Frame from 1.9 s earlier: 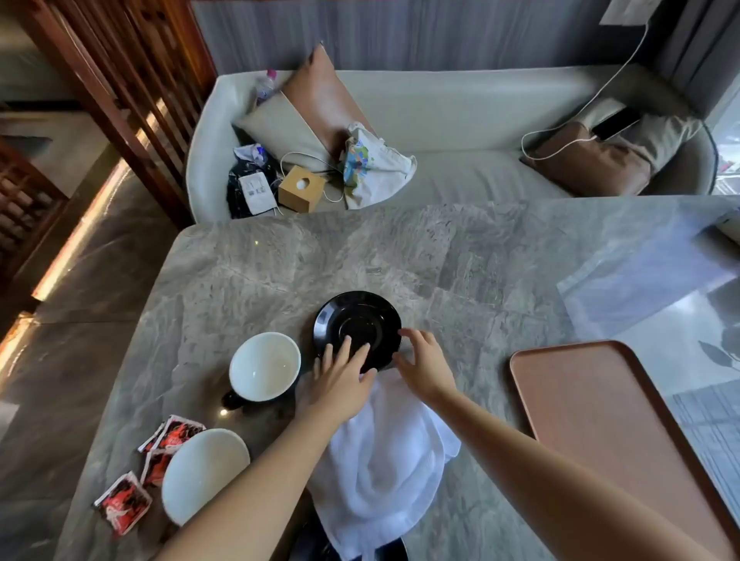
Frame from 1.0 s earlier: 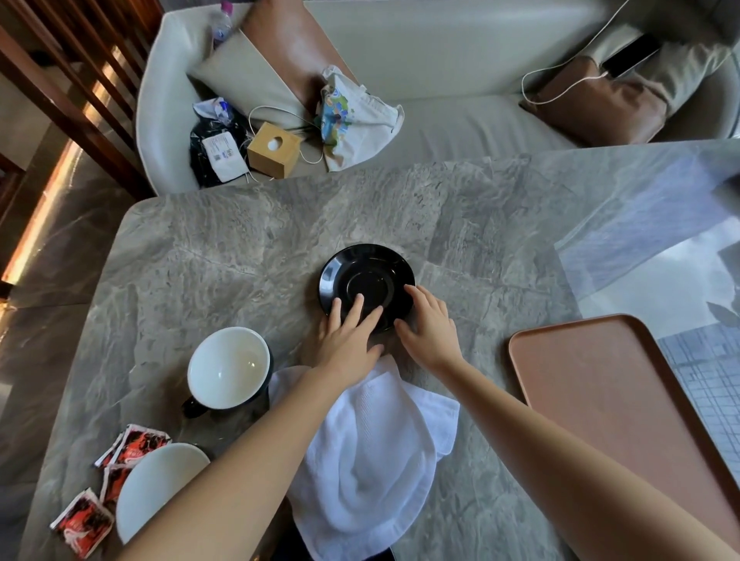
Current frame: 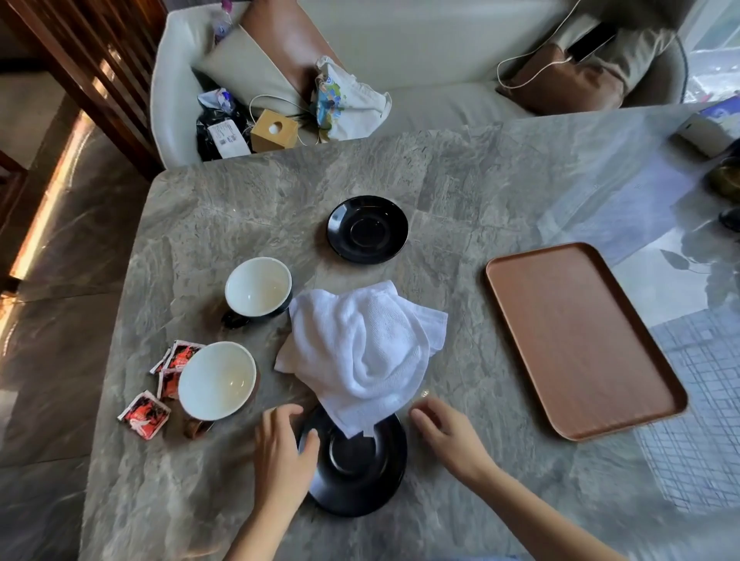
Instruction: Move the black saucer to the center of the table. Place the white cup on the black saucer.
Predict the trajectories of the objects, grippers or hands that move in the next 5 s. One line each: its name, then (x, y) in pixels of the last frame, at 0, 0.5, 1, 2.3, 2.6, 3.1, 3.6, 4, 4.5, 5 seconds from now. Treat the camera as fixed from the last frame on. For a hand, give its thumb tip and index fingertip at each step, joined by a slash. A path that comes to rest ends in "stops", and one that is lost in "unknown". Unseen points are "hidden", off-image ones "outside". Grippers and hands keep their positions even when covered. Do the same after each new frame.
black saucer: (353, 459) (359, 457) (400, 460) (419, 456) stops
white cup with brown exterior: (217, 382) (217, 382) (217, 382) (217, 382) (220, 377) (227, 378) (300, 348) (357, 268) (373, 218) (375, 217)
left hand: (311, 436)/(302, 414) (305, 448)/(309, 419) (351, 469)/(363, 454) (197, 420)/(190, 430) (186, 418)/(181, 403) (188, 422)/(190, 410) (255, 381)/(257, 368) (309, 285)/(313, 271) (330, 227)/(334, 219) (334, 226)/(340, 217)
right hand: (413, 412)/(411, 420) (406, 436)/(406, 430) (448, 438)/(443, 435) (286, 393)/(273, 384) (241, 374)/(247, 345) (255, 374)/(246, 347) (328, 350)/(325, 319) (386, 264)/(374, 258) (398, 217)/(390, 211) (397, 217)/(390, 214)

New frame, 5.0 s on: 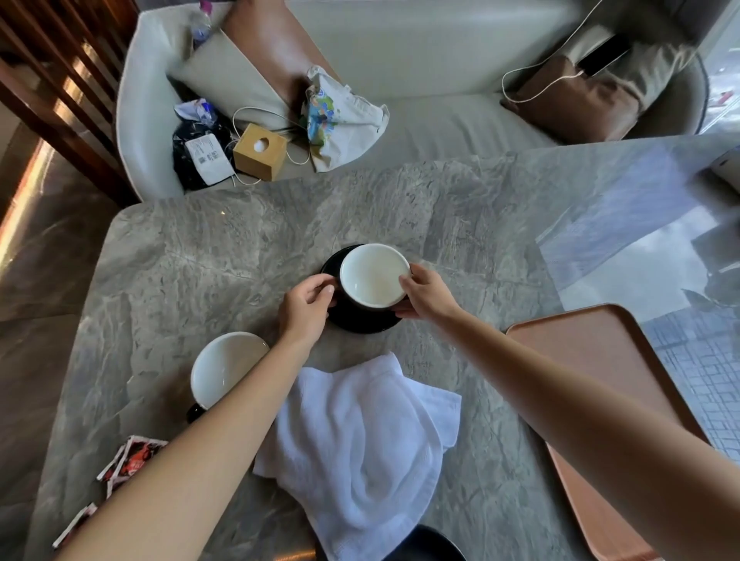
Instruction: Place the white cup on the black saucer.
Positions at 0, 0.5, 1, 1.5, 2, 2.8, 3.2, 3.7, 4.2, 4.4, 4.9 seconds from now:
white cup with brown exterior: (375, 278) (371, 277) (364, 281) stops
white cup with black exterior: (225, 368) (225, 368) (225, 368) (225, 368) (225, 368) (235, 372) (227, 374) (290, 421) outside outside outside
left hand: (326, 287)/(332, 276) (323, 290)/(332, 280) (316, 295)/(323, 286) (316, 297)/(306, 282) (192, 383)/(173, 368) (195, 416)/(199, 402) (177, 416)/(185, 402) (223, 461)/(229, 446) outside outside outside
right hand: (401, 277)/(392, 270) (396, 277)/(391, 269) (386, 278)/(382, 274) (387, 273)/(386, 269) (335, 335)/(323, 328) (269, 347)/(256, 345) (267, 347)/(249, 349) (344, 394)/(325, 385) (443, 553)/(424, 526) outside/(437, 555) outside

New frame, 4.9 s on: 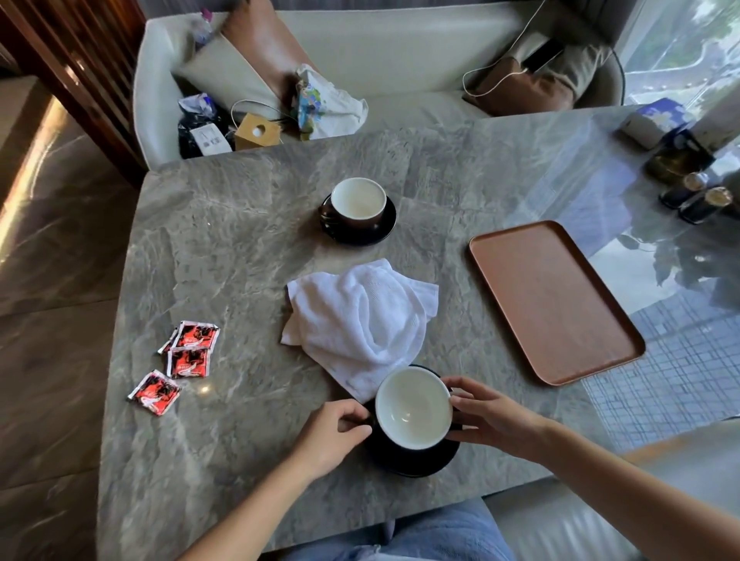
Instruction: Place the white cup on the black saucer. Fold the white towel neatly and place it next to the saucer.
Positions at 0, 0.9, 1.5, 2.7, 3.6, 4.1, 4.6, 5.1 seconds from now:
white towel with hanging loop: (361, 323) (361, 323) (366, 310) (404, 205) (145, 208) (220, 357) (224, 338) (225, 340)
left hand: (368, 428)/(371, 418) (350, 418)/(365, 409) (359, 352)/(358, 354) (312, 248)/(319, 250) outside (120, 404)/(130, 404) (116, 343)/(116, 366) (124, 343)/(123, 357)
right hand: (447, 398)/(434, 387) (452, 386)/(442, 382) (419, 340)/(409, 336) (458, 85)/(446, 87) (244, 125)/(236, 140) (295, 302)/(307, 322) (278, 272)/(294, 282) (276, 278)/(274, 264)

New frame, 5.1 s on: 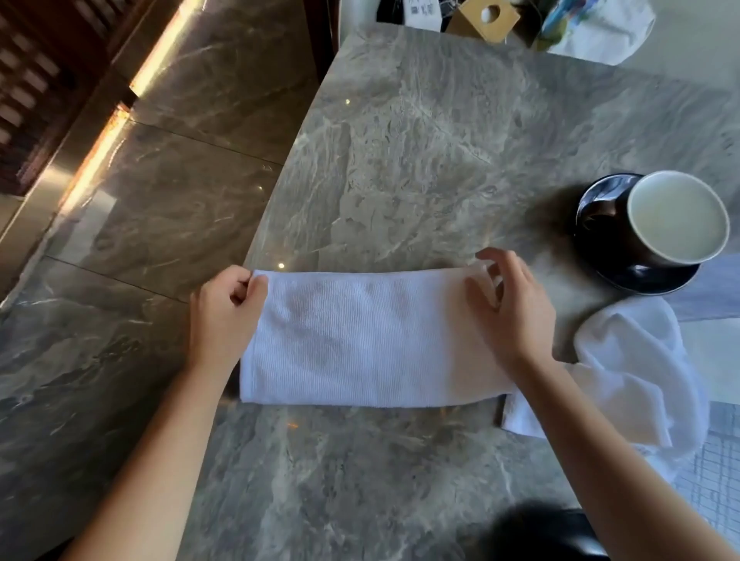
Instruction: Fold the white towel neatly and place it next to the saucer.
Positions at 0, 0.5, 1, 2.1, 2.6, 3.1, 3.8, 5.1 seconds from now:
white towel with hanging loop: (376, 338) (379, 336) (380, 337) (441, 354) (425, 353) (427, 348) (439, 332) (448, 320)
left hand: (258, 277)/(253, 296) (352, 340)/(349, 292) (318, 329)/(307, 286) (305, 428)/(310, 369) (375, 441)/(357, 393) (474, 503)/(486, 423) (436, 402)/(440, 355) (394, 409)/(401, 402)
right hand: (473, 280)/(478, 258) (359, 349)/(368, 295) (429, 341)/(433, 281) (528, 239)/(550, 252) (452, 271)/(452, 240) (382, 283)/(391, 235) (441, 322)/(446, 272) (504, 383)/(511, 391)

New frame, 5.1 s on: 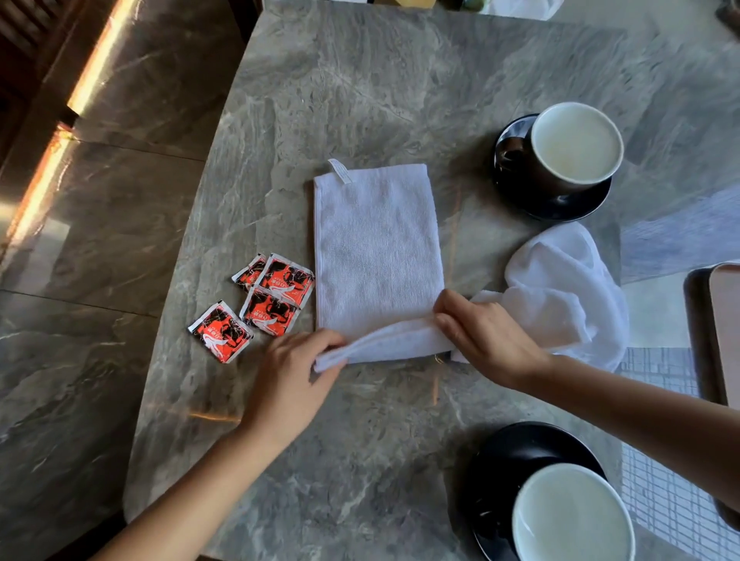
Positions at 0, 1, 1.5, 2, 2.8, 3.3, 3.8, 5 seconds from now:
white towel with hanging loop: (378, 266) (381, 311) (379, 305) (376, 299) (382, 303) (381, 304) (379, 297) (421, 312)
left hand: (341, 360)/(346, 352) (323, 268)/(316, 288) (314, 255)/(306, 253) (369, 330)/(346, 275) (367, 334)/(343, 272) (369, 368)/(361, 310) (371, 370)/(366, 318) (397, 347)/(402, 376)
right hand: (434, 314)/(444, 323) (433, 271)/(441, 282) (425, 252)/(429, 236) (361, 351)/(363, 278) (412, 341)/(419, 255) (435, 363)/(429, 326) (447, 316)/(437, 302) (427, 239)/(419, 236)

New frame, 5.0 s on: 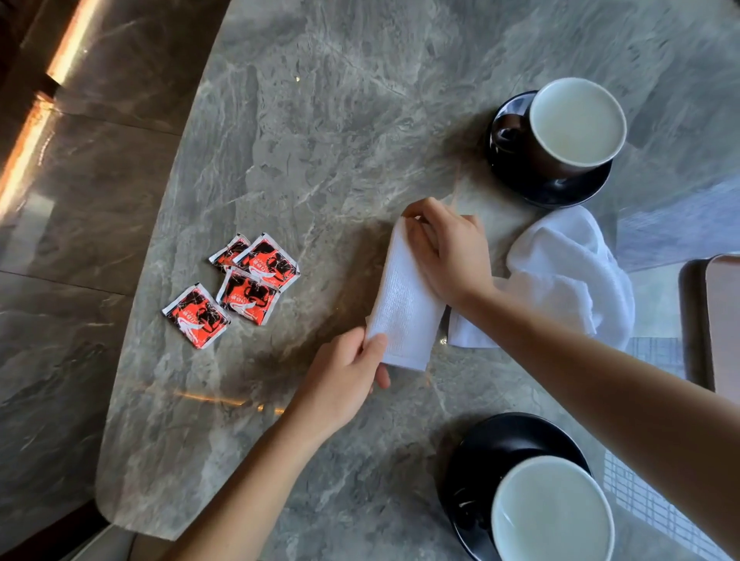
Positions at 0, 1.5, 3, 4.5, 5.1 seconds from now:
white towel with hanging loop: (407, 298) (409, 297) (416, 299) (657, 180) (641, 163)
left hand: (381, 334)/(385, 365) (436, 403)/(427, 317) (395, 307)/(395, 276) (649, 237)/(631, 182) (636, 263)/(643, 197)
right hand: (415, 222)/(407, 218) (365, 215)/(379, 175) (426, 306)/(453, 301) (654, 202)/(673, 168) (651, 187)/(654, 147)

